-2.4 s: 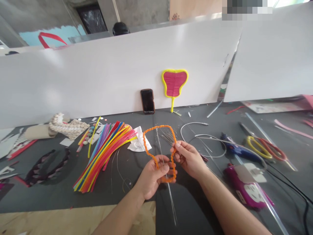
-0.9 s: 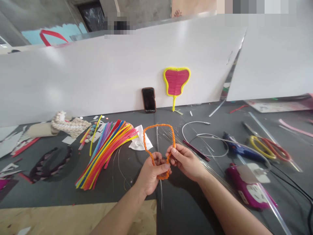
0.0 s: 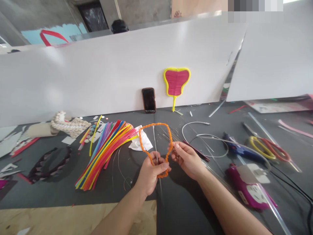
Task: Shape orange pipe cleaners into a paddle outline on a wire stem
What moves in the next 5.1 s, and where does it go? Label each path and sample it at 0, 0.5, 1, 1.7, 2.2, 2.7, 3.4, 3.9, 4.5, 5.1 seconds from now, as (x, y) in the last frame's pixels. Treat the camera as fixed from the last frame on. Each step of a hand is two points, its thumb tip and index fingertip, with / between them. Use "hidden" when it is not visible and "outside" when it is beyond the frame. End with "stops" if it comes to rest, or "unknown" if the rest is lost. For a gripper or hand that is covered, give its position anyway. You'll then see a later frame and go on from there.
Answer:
orange pipe cleaner outline on wire stem: (156, 147) (161, 149) (162, 149) (165, 151) (168, 167) (164, 177) (159, 146) (149, 140) (151, 139) (152, 141)
left hand: (169, 163)/(159, 159) (173, 167)/(163, 162) (174, 168)/(164, 163) (177, 171)/(166, 165) (152, 148)/(157, 146) (152, 149)/(155, 146) (169, 167)/(167, 158) (163, 157)/(162, 151) (142, 144)/(146, 144) (141, 145)/(142, 148)
right hand: (176, 144)/(170, 146) (176, 146)/(175, 145) (179, 142)/(175, 141) (182, 138)/(178, 139) (178, 144)/(175, 143) (172, 151)/(169, 151) (177, 146)/(174, 143) (167, 156)/(167, 156) (163, 160)/(166, 162) (177, 146)/(166, 155)

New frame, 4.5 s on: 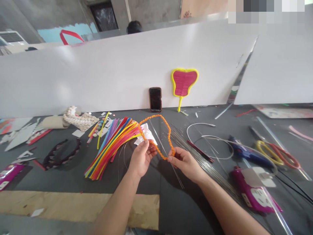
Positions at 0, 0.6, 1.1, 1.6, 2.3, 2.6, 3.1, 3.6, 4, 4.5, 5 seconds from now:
orange pipe cleaner outline on wire stem: (157, 136) (158, 138) (174, 152) (174, 151) (164, 142) (168, 137) (176, 130) (141, 119) (156, 118) (146, 120) (172, 126)
left hand: (149, 140)/(152, 141) (147, 141)/(148, 143) (161, 148)/(162, 153) (162, 148)/(161, 155) (151, 143)/(152, 149) (161, 148)/(162, 145) (175, 161)/(175, 161) (159, 147)/(158, 146) (161, 149)/(161, 149) (160, 147)/(158, 148) (173, 159)/(171, 160)
right hand: (168, 157)/(171, 159) (182, 143)/(171, 152) (169, 156)/(166, 162) (167, 158)/(167, 164) (178, 142)/(169, 150) (176, 148)/(174, 151) (181, 143)/(178, 144) (164, 158)/(162, 162) (163, 162)/(161, 164) (169, 154)/(167, 155) (177, 145)/(174, 147)

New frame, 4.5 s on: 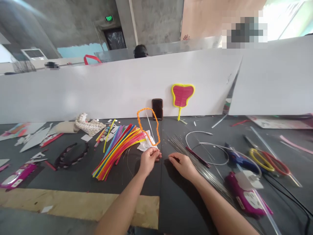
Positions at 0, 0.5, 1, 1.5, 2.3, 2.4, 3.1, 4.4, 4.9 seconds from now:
orange pipe cleaner outline on wire stem: (149, 126) (172, 132) (173, 133) (173, 132) (171, 131) (171, 133) (176, 136) stops
left hand: (161, 151)/(160, 152) (172, 161)/(171, 162) (173, 161)/(172, 160) (172, 159)/(173, 159) (171, 158)/(171, 160) (172, 159)/(171, 156) (177, 164)/(175, 159) stops
right hand: (169, 157)/(167, 158) (176, 148)/(174, 150) (175, 149)/(176, 155) (174, 150)/(172, 152) (170, 151)/(173, 157) (170, 151)/(173, 156) (182, 143)/(178, 144) (185, 141)/(181, 144) (184, 141)/(182, 146)

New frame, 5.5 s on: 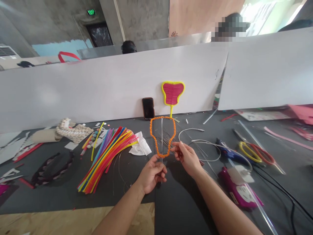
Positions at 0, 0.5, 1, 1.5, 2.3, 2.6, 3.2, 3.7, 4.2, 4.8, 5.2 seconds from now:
orange pipe cleaner outline on wire stem: (162, 135) (157, 132) (141, 128) (151, 128) (174, 96) stops
left hand: (166, 166)/(165, 157) (162, 160)/(161, 158) (154, 156)/(153, 154) (158, 156)/(160, 153) (152, 162)/(154, 159) (150, 161)/(152, 161) (151, 163)/(153, 164) stops
right hand: (179, 141)/(173, 144) (166, 154)/(164, 153) (157, 168)/(154, 168) (157, 166)/(157, 169) (170, 122)/(169, 124) (170, 120)/(168, 123) (167, 119)/(169, 118) (169, 120)/(171, 118) unknown

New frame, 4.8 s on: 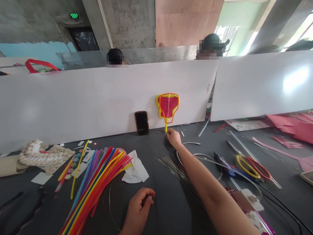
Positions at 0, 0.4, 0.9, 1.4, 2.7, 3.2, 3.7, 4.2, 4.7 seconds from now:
orange pipe cleaner outline on wire stem: (168, 108) (168, 108) (165, 99) hidden (177, 140) (174, 136) (173, 134) (151, 148) (164, 153)
red paddle fan with yellow rim: (167, 106) (167, 106) (179, 108) (185, 118) (169, 105) (167, 107) (164, 109) stops
left hand: (151, 196)/(155, 197) (152, 195)/(156, 196) (152, 194)/(155, 195) (154, 194)/(157, 192) (165, 123)/(163, 122) unknown
right hand: (168, 133)/(167, 134) (169, 134)/(166, 134) (166, 124)/(167, 123) unknown

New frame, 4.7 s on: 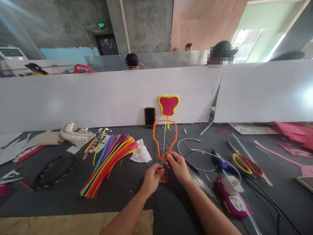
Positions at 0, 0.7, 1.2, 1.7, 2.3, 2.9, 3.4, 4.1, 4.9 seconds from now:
orange pipe cleaner outline on wire stem: (165, 139) (161, 149) stops
left hand: (166, 168)/(164, 171) (159, 161)/(158, 163) (168, 171)/(160, 162) (169, 172)/(164, 163) (171, 175)/(167, 166) (169, 172)/(166, 165) (170, 172)/(166, 166) stops
right hand: (167, 154)/(165, 155) (169, 158)/(168, 161) (168, 158)/(167, 161) (168, 158)/(168, 161) (176, 153)/(171, 157) (169, 159)/(168, 161) (169, 159)/(168, 161) (171, 160)/(163, 159) (171, 159)/(166, 157)

